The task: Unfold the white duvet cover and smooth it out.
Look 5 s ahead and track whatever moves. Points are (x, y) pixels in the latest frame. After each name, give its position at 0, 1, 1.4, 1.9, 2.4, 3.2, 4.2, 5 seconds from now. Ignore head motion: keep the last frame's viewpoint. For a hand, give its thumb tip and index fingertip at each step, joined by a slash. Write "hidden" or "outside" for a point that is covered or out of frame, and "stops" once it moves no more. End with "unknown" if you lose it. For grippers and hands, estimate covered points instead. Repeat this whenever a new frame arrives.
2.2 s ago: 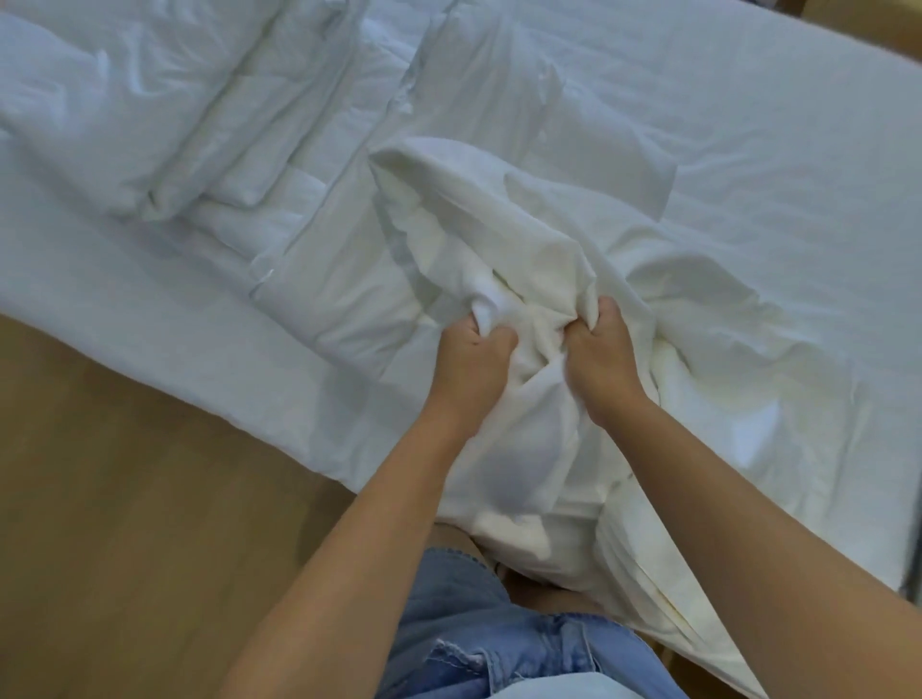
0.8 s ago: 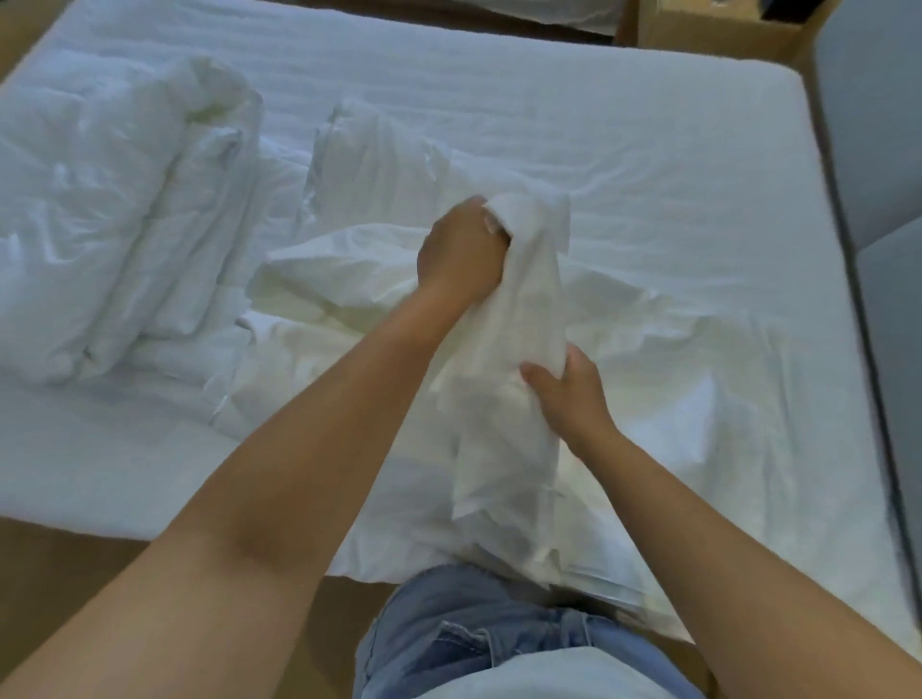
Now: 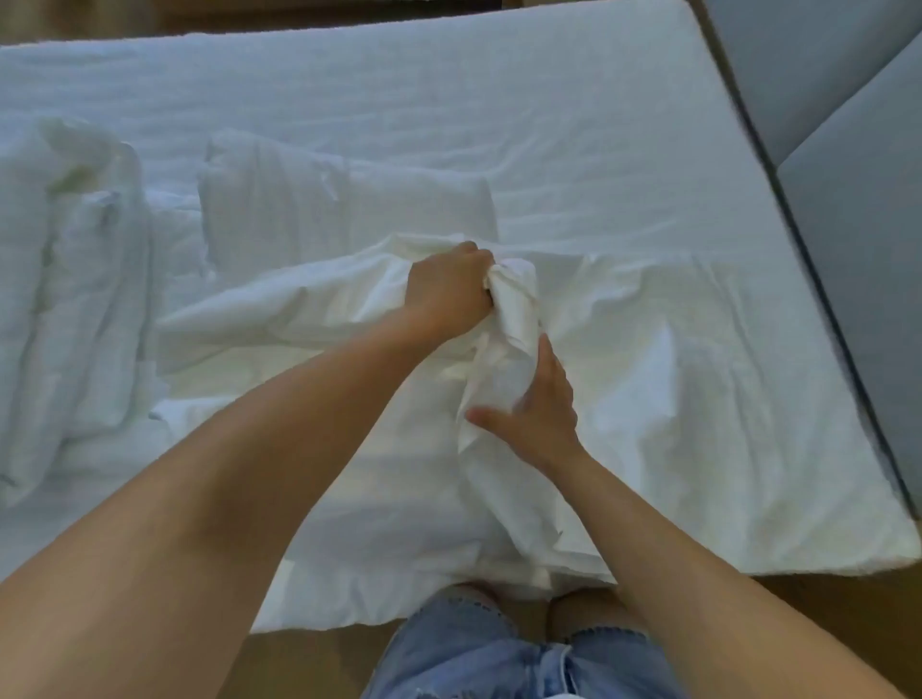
white duvet cover: (483, 418) (445, 283) (485, 345) (528, 357) (540, 348) (530, 344) (545, 343) (580, 328)
left hand: (486, 277)/(483, 269) (486, 211)/(461, 175) (578, 370)/(551, 354) (583, 341)/(585, 339) (529, 331)/(541, 335) (546, 327)/(531, 312) (614, 375)/(601, 323) (613, 340)/(620, 351)
right hand: (464, 405)/(536, 333) (492, 210)/(500, 166) (567, 387)/(597, 346) (629, 356)/(622, 330) (637, 309)/(619, 303) (603, 276)/(613, 296) (661, 291)/(662, 288) (630, 334)/(654, 307)

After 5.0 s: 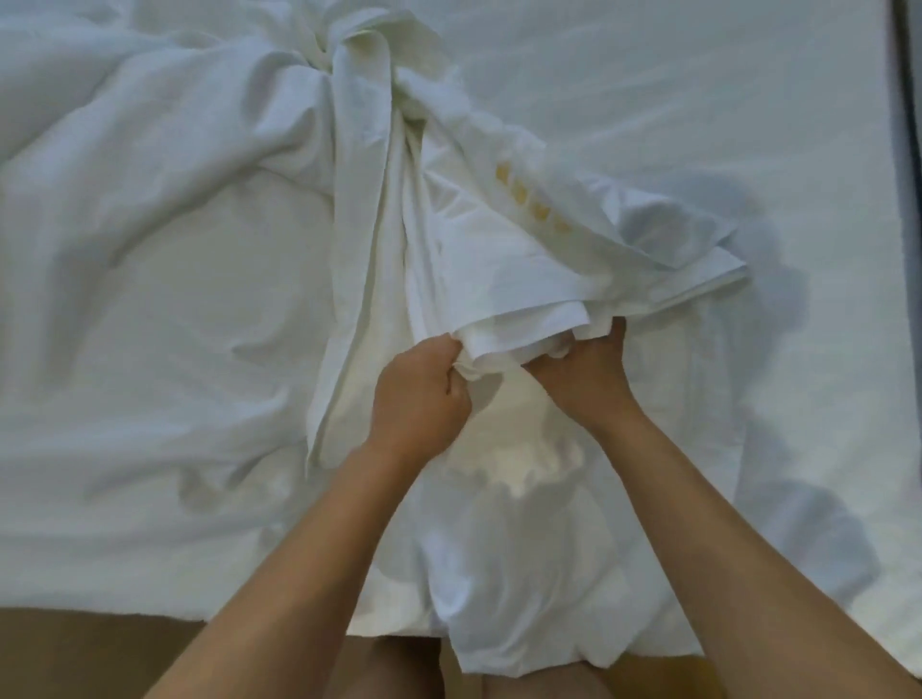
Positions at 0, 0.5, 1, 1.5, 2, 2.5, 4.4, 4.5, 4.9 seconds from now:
white duvet cover: (403, 339) (334, 365) (356, 371) (401, 347) (426, 341) (412, 371) outside outside outside
left hand: (440, 369)/(454, 384) (320, 394)/(379, 313) (262, 382)/(289, 371) (502, 380)/(521, 308) (561, 341)/(569, 298) (359, 413)/(373, 418) unknown
right hand: (500, 343)/(569, 285) (376, 379)/(398, 258) (668, 192)/(642, 193) (606, 264)/(607, 242) (632, 270)/(644, 259) (506, 370)/(573, 359) outside outside outside

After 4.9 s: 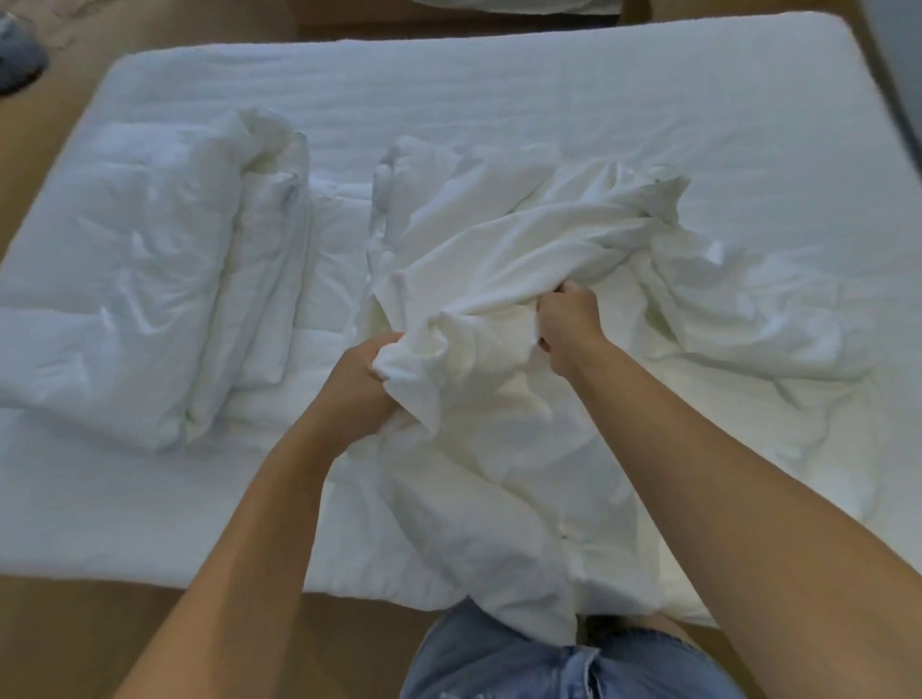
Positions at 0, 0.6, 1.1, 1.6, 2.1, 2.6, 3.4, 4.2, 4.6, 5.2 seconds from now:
white duvet cover: (540, 389) (567, 348) (557, 368) (521, 390) (431, 382) (534, 376) (547, 384) (548, 387) (554, 386) (531, 397)
left hand: (436, 378)/(433, 356) (577, 286)/(519, 221) (464, 363)/(456, 373) (387, 284)/(390, 290) (217, 315)/(192, 287) (473, 276)/(467, 300) (467, 298)/(452, 303) (443, 268)/(428, 274) (403, 253)/(393, 263) (454, 343)/(465, 290)
right hand: (544, 312)/(529, 299) (491, 391)/(481, 412) (535, 228)/(548, 207) (432, 290)/(428, 298) (395, 247)/(401, 231) (452, 314)/(442, 329) (498, 320)/(489, 319) (589, 299)/(549, 291) (621, 315)/(608, 303) (504, 322)/(554, 284)

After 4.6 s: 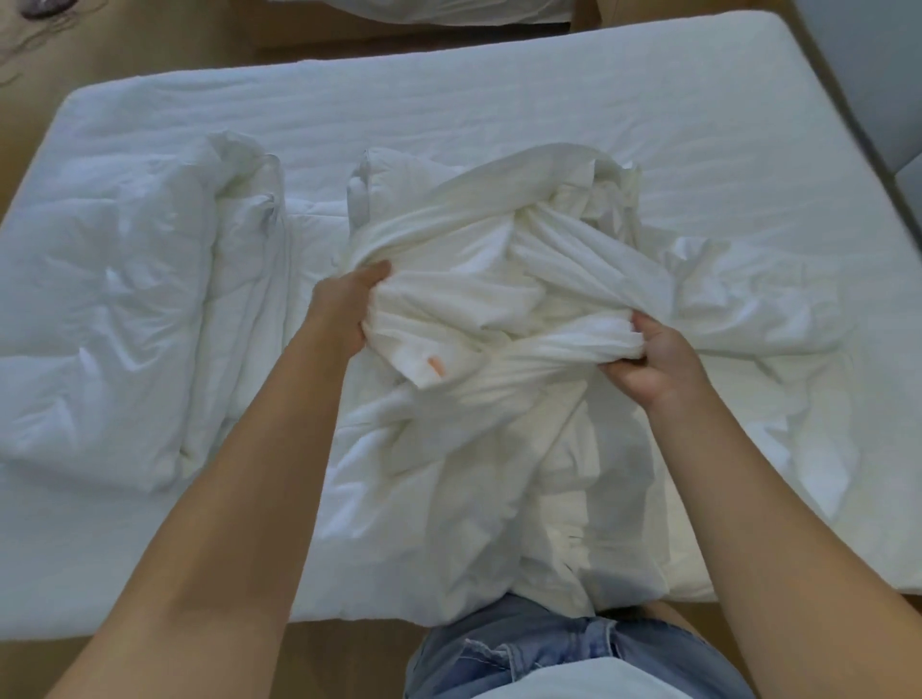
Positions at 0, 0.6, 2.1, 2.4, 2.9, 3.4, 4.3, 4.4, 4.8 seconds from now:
white duvet cover: (555, 382) (538, 394) (565, 396) (561, 395) (568, 394) (579, 394) (570, 397) (571, 399) (595, 406)
left hand: (394, 264)/(383, 275) (457, 348)/(463, 296) (521, 331)/(480, 277) (432, 279)/(451, 284) (493, 331)/(497, 332) (494, 309)/(473, 294) (431, 302)/(424, 313) (429, 287)/(432, 289) (528, 347)/(509, 337)
right hand: (612, 307)/(599, 297) (508, 323)/(547, 283) (579, 336)/(573, 333) (617, 359)/(586, 338) (619, 326)/(593, 318) (635, 355)/(636, 347) (603, 314)/(557, 319) (587, 349)/(554, 351) (639, 366)/(626, 349)

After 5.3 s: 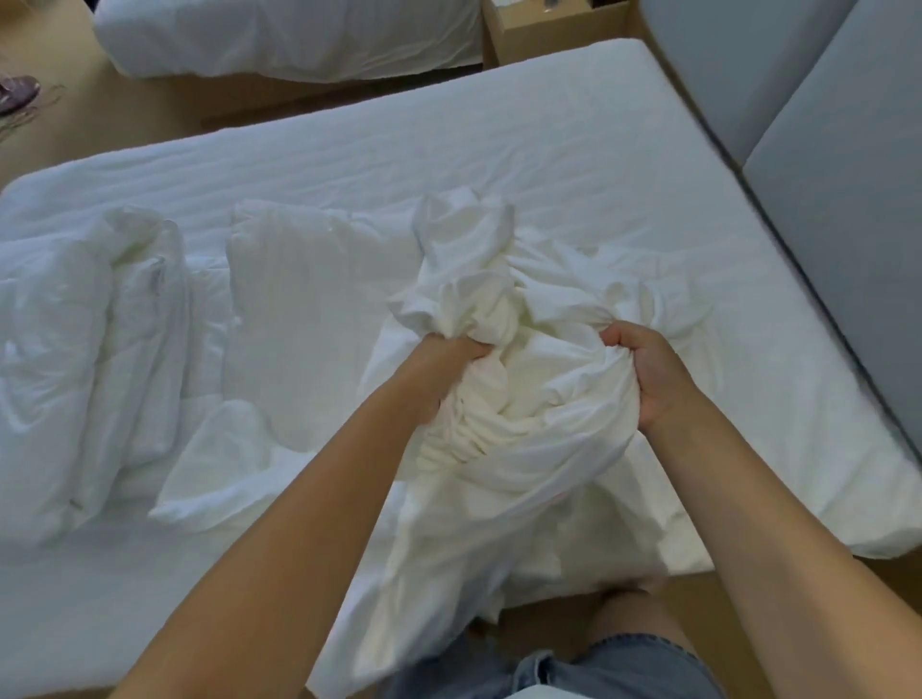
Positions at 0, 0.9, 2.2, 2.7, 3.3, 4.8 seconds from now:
white duvet cover: (519, 418) (868, 373) (754, 397) (753, 428) (597, 445) (416, 452)
left hand: (496, 339)/(486, 332) outside/(840, 263) (630, 285)/(640, 272) (628, 370)/(622, 359) (434, 362)/(440, 353) (228, 417)/(234, 428)
right hand: (589, 350)/(571, 334) (890, 293)/(882, 279) (655, 368)/(664, 347) (620, 340)/(608, 336) (515, 348)/(557, 381) (243, 421)/(255, 454)

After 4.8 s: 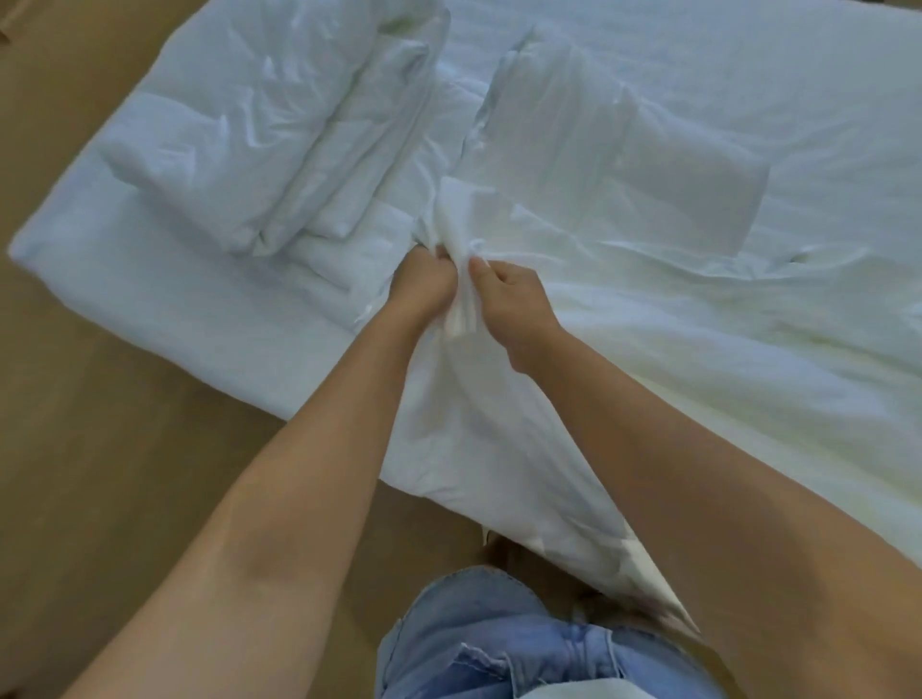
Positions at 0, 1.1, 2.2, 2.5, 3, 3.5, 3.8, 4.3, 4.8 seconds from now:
white duvet cover: (605, 389) (814, 450) (912, 403) (852, 355) (752, 387) (724, 387) (738, 384) (911, 439) outside
left hand: (452, 243)/(440, 255) outside outside (845, 267)/(849, 233) (855, 286)/(768, 263) (752, 273)/(752, 274) (838, 280)/(819, 276) outside outside
right hand: (477, 255)/(463, 293) outside outside outside (790, 309)/(786, 313) (814, 276)/(811, 294) (877, 292)/(869, 282) outside outside

